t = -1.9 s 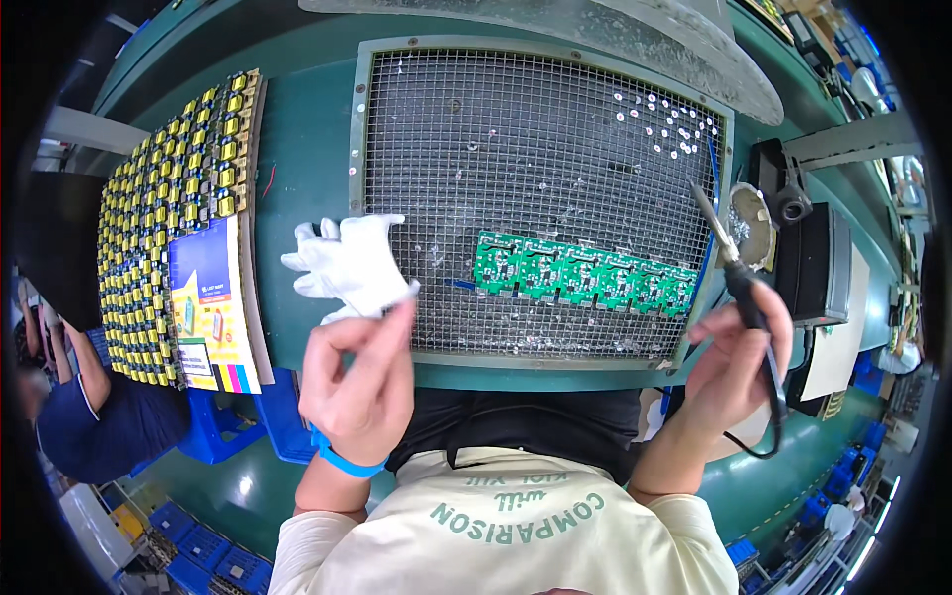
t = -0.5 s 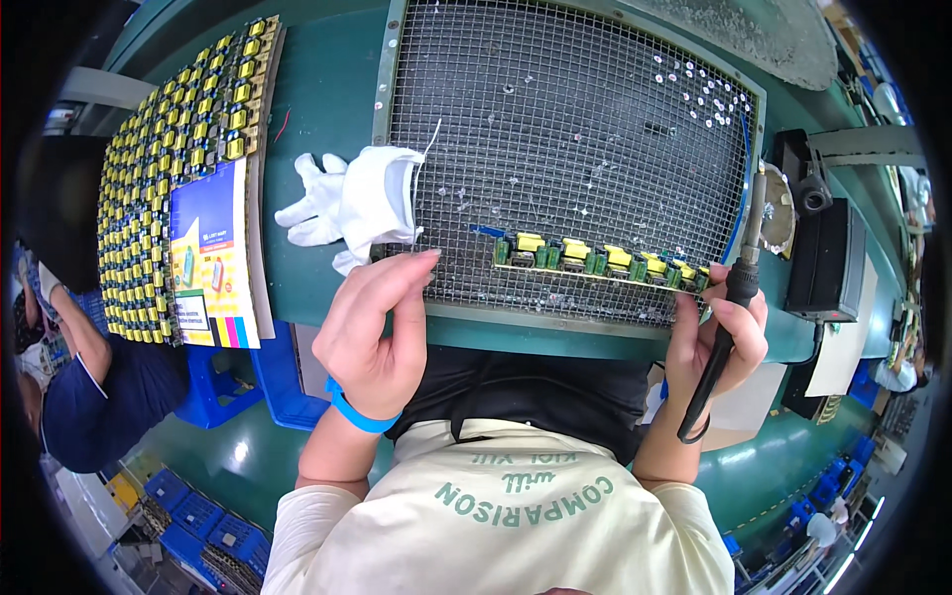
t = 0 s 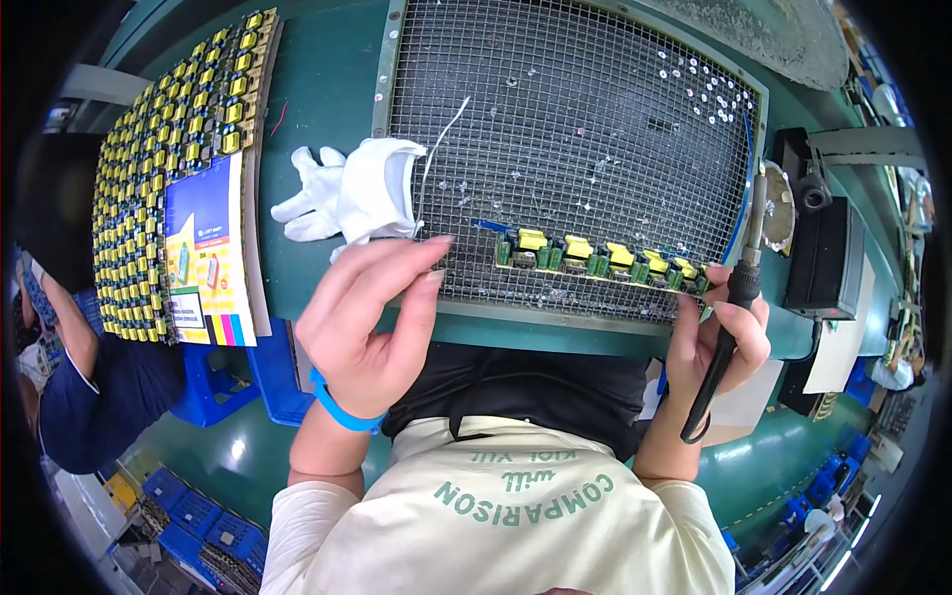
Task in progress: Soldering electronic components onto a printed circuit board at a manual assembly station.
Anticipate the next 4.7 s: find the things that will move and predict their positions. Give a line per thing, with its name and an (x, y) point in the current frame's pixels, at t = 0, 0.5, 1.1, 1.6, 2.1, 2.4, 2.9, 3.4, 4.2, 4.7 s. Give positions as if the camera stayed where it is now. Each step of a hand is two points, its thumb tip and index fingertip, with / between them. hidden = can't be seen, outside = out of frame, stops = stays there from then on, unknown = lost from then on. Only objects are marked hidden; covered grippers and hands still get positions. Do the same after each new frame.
green circuit board strip: (602, 260) (600, 281) (602, 284) (600, 284) (592, 280) (625, 337) (734, 346) (741, 347) (746, 276) (619, 197)
soldering iron: (741, 289) (724, 312) (712, 315) (709, 314) (707, 319) (735, 355) (798, 387) (792, 388) (821, 331) (760, 216)
piece of solder wire: (428, 161) (498, 189) (525, 173) (528, 173) (453, 139) (562, 79) (784, 133) (777, 142) (632, 1) (404, 138)
left hand: (417, 263)/(425, 238) (482, 284)/(499, 273) (499, 286)/(505, 274) (499, 288)/(505, 279) (482, 246)/(476, 237) (586, 170)/(584, 155) (760, 202)/(756, 195) (740, 201)/(742, 194) (530, 126)/(540, 60) (343, 248)/(339, 226)
right hand: (681, 290)/(719, 307) (676, 310)/(705, 331) (669, 313)/(692, 331) (668, 314)/(690, 333) (667, 321)/(687, 341) (689, 349)/(719, 382) (757, 372)/(791, 406) (761, 378)/(783, 398) (773, 321)/(827, 311) (696, 226)/(761, 197)

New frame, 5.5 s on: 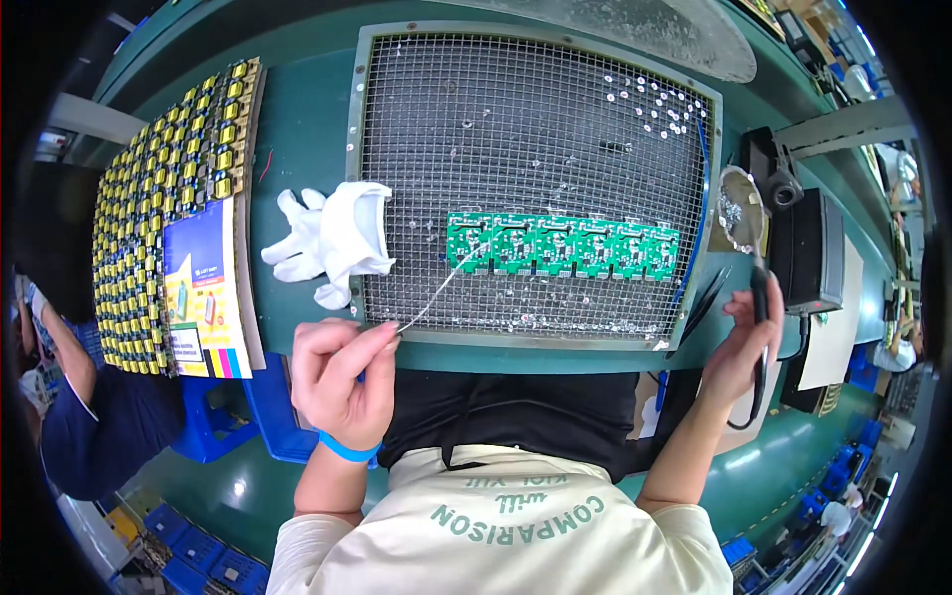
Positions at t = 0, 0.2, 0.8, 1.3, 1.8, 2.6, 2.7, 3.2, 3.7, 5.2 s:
soldering iron: (760, 290) (757, 290) (585, 300) (566, 302) (589, 302) (571, 296) (582, 296) (567, 296) (579, 299) (577, 288)
left hand: (386, 334)/(382, 327) (389, 340)/(389, 331) (382, 340)/(384, 327) (389, 338)/(392, 325) (381, 347)/(379, 334) (391, 340)/(394, 324) (390, 340)/(393, 324) (389, 339)/(392, 324) (391, 340)/(390, 326) (394, 332)/(400, 318)
right hand: (777, 320)/(772, 277) (767, 312)/(767, 279) (624, 302)/(614, 292) (599, 310)/(592, 295) (629, 317)/(617, 296) (614, 304)/(603, 289) (622, 309)/(610, 293) (607, 301)/(600, 295) (628, 301)/(615, 294) (623, 291)/(609, 285)

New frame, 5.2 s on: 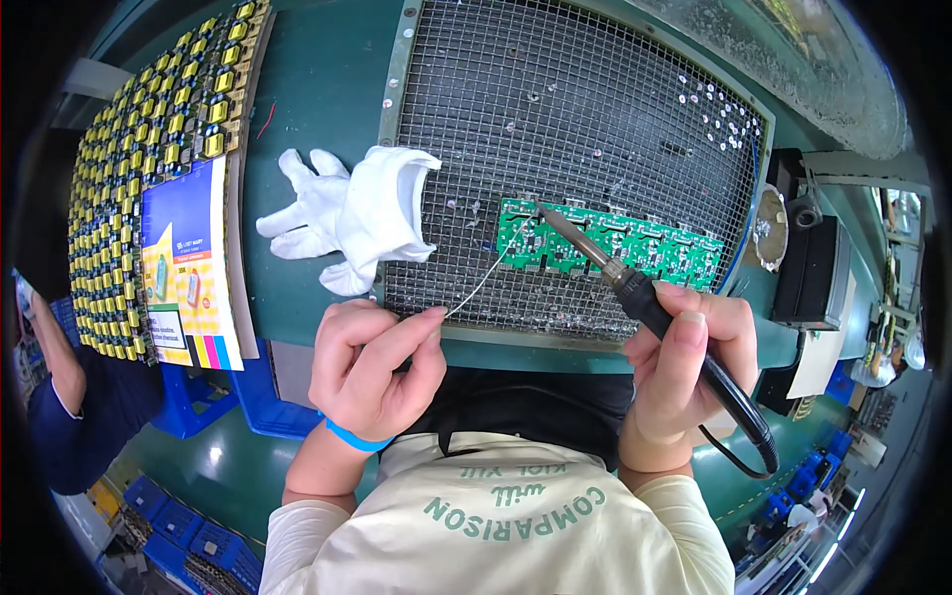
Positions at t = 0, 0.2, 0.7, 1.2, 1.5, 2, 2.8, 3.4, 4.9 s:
soldering iron: (640, 299) (651, 299) (782, 321) (787, 327) (658, 315) (625, 311) (729, 311) (767, 299) (638, 322)
piece of solder wire: (489, 271) (481, 268) (426, 272) (480, 278) (479, 269) (488, 268) (463, 279) (451, 279) (477, 261)
left hand: (417, 326)/(430, 312) (412, 329)/(423, 318) (376, 332)/(377, 325) (419, 333)/(428, 320) (418, 327)/(427, 310) (422, 327)/(432, 310) (403, 341)/(408, 326) (394, 345)/(401, 329) (406, 336)/(423, 313)
right hand: (692, 311)/(668, 298) (701, 312)/(675, 299) (787, 353)/(785, 330) (785, 342)/(796, 322) (690, 342)/(688, 304) (652, 336)/(655, 302) (759, 345)/(748, 303) (773, 327)/(784, 304) (662, 345)/(669, 309)

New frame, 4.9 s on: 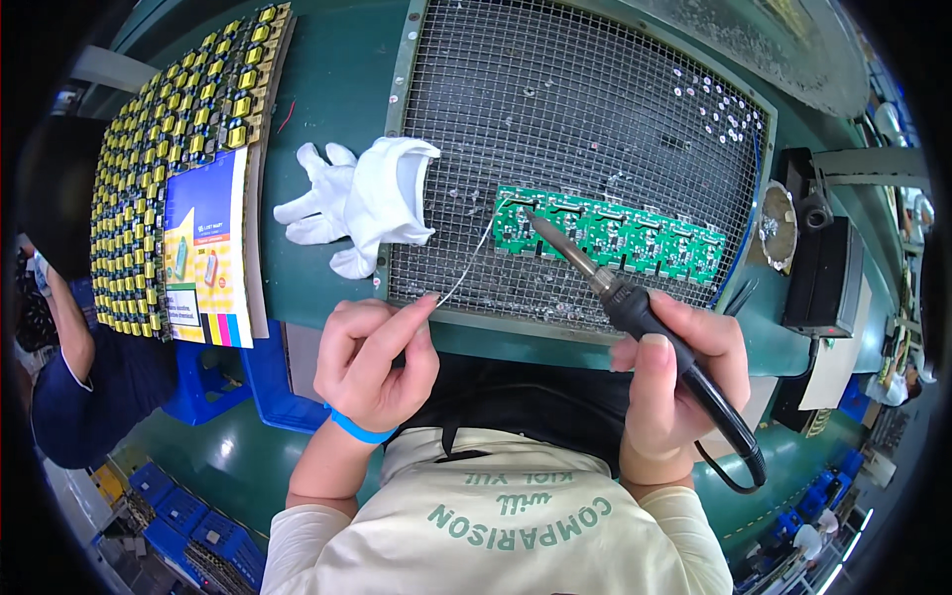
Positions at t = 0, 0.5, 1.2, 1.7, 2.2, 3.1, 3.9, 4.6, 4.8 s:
soldering iron: (631, 311) (617, 288) (726, 321) (792, 323) (810, 331) (813, 294) (824, 284) (812, 237) (813, 238)
piece of solder wire: (478, 251) (489, 258) (462, 273) (452, 269) (438, 267) (434, 254) (427, 240) (420, 259) (427, 266)
left hand: (408, 322)/(423, 298) (416, 324)/(435, 302) (403, 333)/(416, 313) (398, 334)/(409, 315) (388, 336)/(397, 317) (385, 331)/(393, 313) (373, 328)/(386, 303) (378, 338)/(388, 316) (389, 340)/(397, 320)
right hand: (654, 333)/(663, 299) (648, 305)/(652, 287) (761, 347)/(753, 315) (781, 339)/(791, 320) (809, 346)/(815, 327) (817, 310)/(819, 298) (826, 295)/(829, 281) (811, 282)/(811, 253) (802, 309)/(804, 281)

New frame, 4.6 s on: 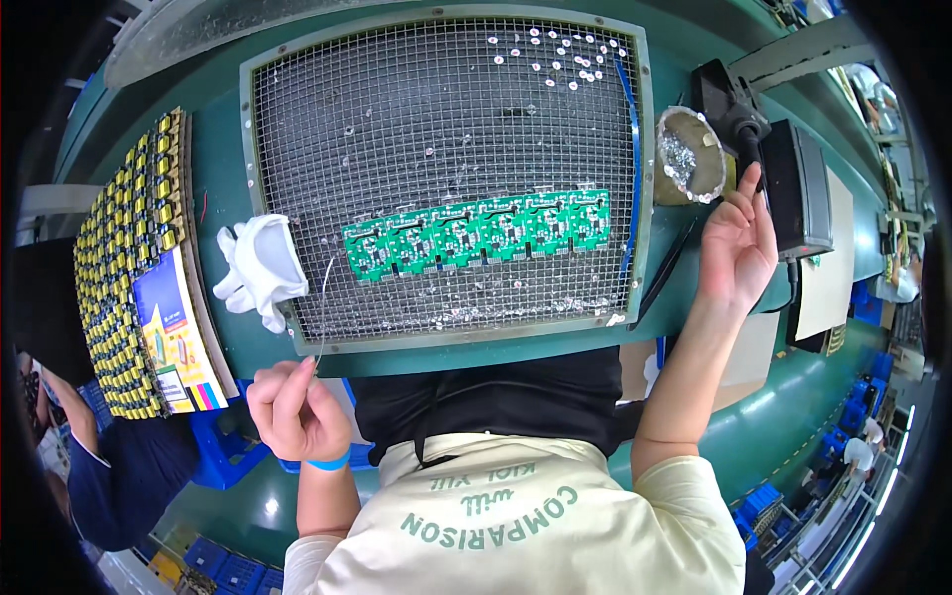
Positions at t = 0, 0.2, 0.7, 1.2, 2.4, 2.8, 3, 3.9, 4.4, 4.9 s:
green circuit board strip: (479, 232) (479, 232) (479, 232) (479, 232) (470, 236) (492, 206) (502, 211) (477, 220) stops
piece of solder wire: (324, 302) (332, 306) (536, 363) (523, 379) hidden (238, 153) (238, 152) (211, 221) (213, 226) (216, 234)
left hand: (309, 377)/(306, 358) (319, 377)/(315, 359) (452, 400)/(475, 394) (447, 395)/(477, 380) (343, 298)/(315, 261) (312, 268)/(283, 231) (317, 273)/(294, 235) (281, 301)/(259, 260) (284, 305)/(258, 264) (287, 308)/(255, 272)
right hand: (762, 202)/(755, 170) (752, 236)/(748, 204) (524, 396)/(498, 374) (574, 360)/(555, 351) (593, 254)/(626, 188) (619, 289)/(661, 149) (606, 279)/(665, 151) (590, 270)/(657, 161) (587, 275)/(651, 155) (589, 279)/(647, 154)

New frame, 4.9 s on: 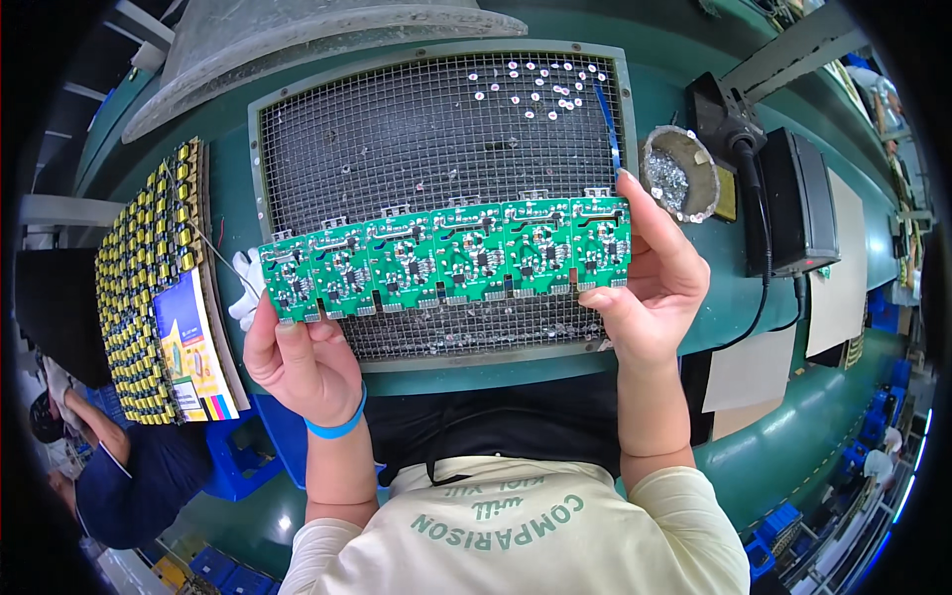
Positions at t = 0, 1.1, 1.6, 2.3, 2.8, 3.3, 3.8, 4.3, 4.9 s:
soldering iron: (745, 164) (745, 164) (745, 164) (745, 164) (746, 163) (672, 311) (553, 369) (536, 376) (550, 378)
piece of solder wire: (223, 260) (221, 266) (215, 245) (335, 220) (460, 326) (459, 333) (472, 325) (474, 322) (479, 321)
left hand: (285, 328)/(257, 295) (295, 336)/(264, 306) (297, 335)/(268, 307) (344, 314)/(337, 281) (403, 371)/(404, 360) (416, 384)/(409, 378) (418, 374)/(422, 374) (423, 370)/(425, 371) (436, 374)/(427, 371)
right hand: (562, 304)/(618, 174) (575, 297)/(630, 176) (578, 288)/(630, 174) (596, 263)/(617, 189) (772, 212)/(773, 187) (713, 364)/(711, 321) (571, 403)/(602, 372) (543, 401)/(569, 386) (543, 416)/(581, 389)

